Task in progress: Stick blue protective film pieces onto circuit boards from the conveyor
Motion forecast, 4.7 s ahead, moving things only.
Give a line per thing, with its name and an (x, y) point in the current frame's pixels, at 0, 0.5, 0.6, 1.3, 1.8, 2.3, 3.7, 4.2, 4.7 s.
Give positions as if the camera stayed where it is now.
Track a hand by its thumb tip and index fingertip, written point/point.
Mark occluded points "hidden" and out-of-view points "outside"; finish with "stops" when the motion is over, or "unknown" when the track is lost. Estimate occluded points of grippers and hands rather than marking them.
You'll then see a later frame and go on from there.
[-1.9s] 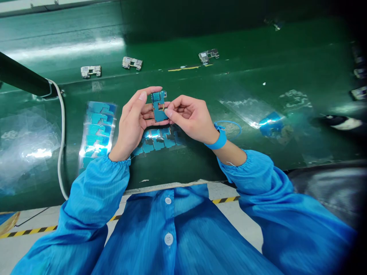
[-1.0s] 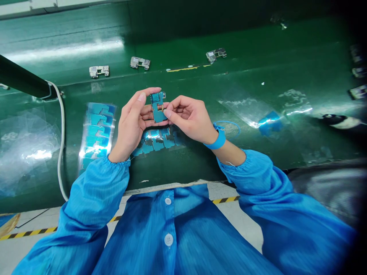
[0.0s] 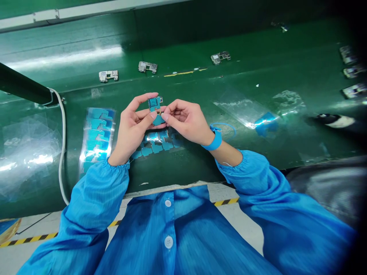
small circuit board: (156, 110) (154, 107) (153, 108) (153, 117) (154, 111) hidden (226, 37) stops
small circuit board: (148, 67) (148, 67) (148, 67) (148, 67) (148, 67) (165, 59) (164, 143) (148, 114) (143, 109)
blue protective film piece: (155, 111) (153, 107) (152, 107) (152, 119) (154, 112) hidden (225, 37) stops
blue protective film piece: hidden hidden hidden hidden hidden hidden hidden (180, 67) (168, 93)
left hand: (162, 112)/(157, 94) (159, 112)/(153, 91) (161, 114)/(154, 91) (160, 107)/(156, 102) (161, 106)/(150, 92) (140, 98)/(139, 93) (168, 145)/(162, 128) (154, 110)/(152, 113) (147, 105)/(142, 103)
right hand: (159, 117)/(165, 118) (164, 111)/(166, 115) (160, 117)/(164, 118) (155, 126)/(165, 126) (159, 113)/(165, 117) (167, 67)/(175, 57) (178, 139)/(172, 133) (180, 84)/(171, 67) (172, 97)/(172, 99)

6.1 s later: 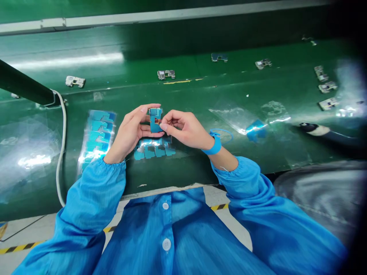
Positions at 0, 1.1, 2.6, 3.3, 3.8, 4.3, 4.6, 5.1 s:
left hand: (150, 106)/(161, 106) (150, 105)/(161, 107) (150, 106)/(162, 108) (151, 106)/(162, 107) (153, 107)/(162, 108) (161, 119)/(163, 107) (162, 117)/(163, 107) (154, 124)/(162, 106)

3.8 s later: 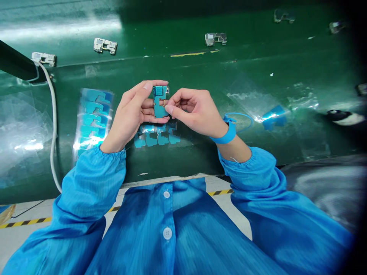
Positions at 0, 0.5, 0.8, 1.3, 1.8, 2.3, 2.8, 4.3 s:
small circuit board: (161, 102) (159, 102) (158, 102) (158, 102) (155, 100) (152, 96) (152, 102) (150, 103)
blue protective film piece: (159, 103) (158, 104) (158, 105) (156, 104) (154, 101) (151, 98) (151, 104) (149, 105)
left hand: (157, 81)/(168, 85) (167, 99)/(169, 84) (168, 96)/(169, 84) (157, 105)/(168, 83) (172, 109)/(167, 78) (170, 103)/(160, 71) (168, 93)/(162, 83) (157, 92)/(161, 87)
right hand: (161, 112)/(169, 111) (162, 112)/(169, 111) (163, 112)/(169, 111) (163, 110)/(170, 110) (173, 96)/(171, 107) (163, 106)/(169, 109) (161, 112)/(170, 115) (160, 111)/(169, 115)

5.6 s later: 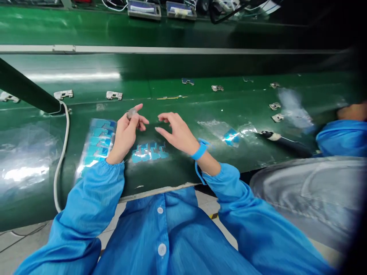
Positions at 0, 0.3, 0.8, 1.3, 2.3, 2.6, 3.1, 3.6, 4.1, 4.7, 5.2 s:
small circuit board: (132, 115) (139, 127) (148, 143) (155, 156) (154, 157) (155, 123) (145, 121) (151, 122) (147, 115) (154, 121) (154, 123)
blue protective film piece: hidden hidden hidden hidden hidden (159, 116) (156, 115) (164, 111) (156, 119) (154, 123) (153, 124)
left hand: (141, 114)/(145, 107) (153, 159)/(158, 142) (155, 163)/(160, 141) (158, 169)/(159, 142) (156, 170)/(156, 145) (164, 119)/(161, 124) (157, 120)/(152, 127) (156, 128)/(149, 127) (150, 114)/(146, 117) (153, 115)/(155, 111) (148, 111)/(158, 112)
right hand: (154, 133)/(155, 124) (161, 164)/(158, 150) (160, 167)/(159, 151) (161, 168)/(163, 150) (176, 147)/(170, 146) (169, 120)/(159, 117) (163, 117)/(164, 119) (166, 115)/(168, 118) (159, 125)/(161, 126) (157, 128)/(161, 129) (156, 128)/(161, 129)

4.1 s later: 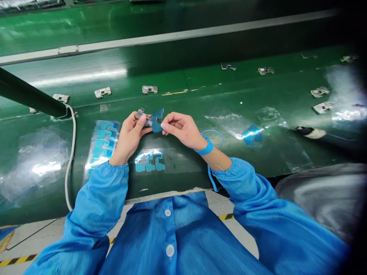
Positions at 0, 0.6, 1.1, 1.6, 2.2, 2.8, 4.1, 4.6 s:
small circuit board: (145, 118) (155, 124) stops
left hand: (150, 115)/(148, 117) (153, 117)/(157, 111) stops

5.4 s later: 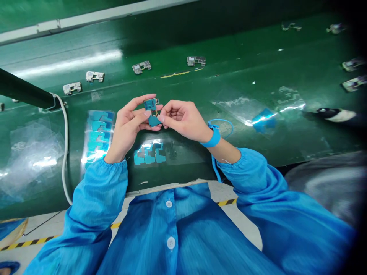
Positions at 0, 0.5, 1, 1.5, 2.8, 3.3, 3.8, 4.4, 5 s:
small circuit board: (152, 112) (152, 110) (152, 109) (151, 109) (149, 113) (148, 115) (149, 118) (153, 119) (159, 120)
blue protective film piece: (151, 113) (152, 112) (151, 110) (150, 110) (148, 114) (148, 117) (148, 119) (152, 120) (159, 124)
left hand: (153, 111)/(155, 95) (153, 111)/(153, 94) (160, 120)/(154, 92) (159, 119)/(152, 91) (156, 109)/(152, 97) (155, 107)/(152, 101) (154, 107)/(153, 106) (162, 116)/(161, 108) (160, 128)/(165, 110)
right hand: (154, 121)/(163, 120) (158, 115)/(163, 118) (158, 118)/(164, 118) (159, 115)/(163, 118) (155, 122)/(162, 125) (155, 123)/(162, 125) (154, 124)/(162, 127) (165, 108)/(165, 112) (160, 117)/(156, 113)

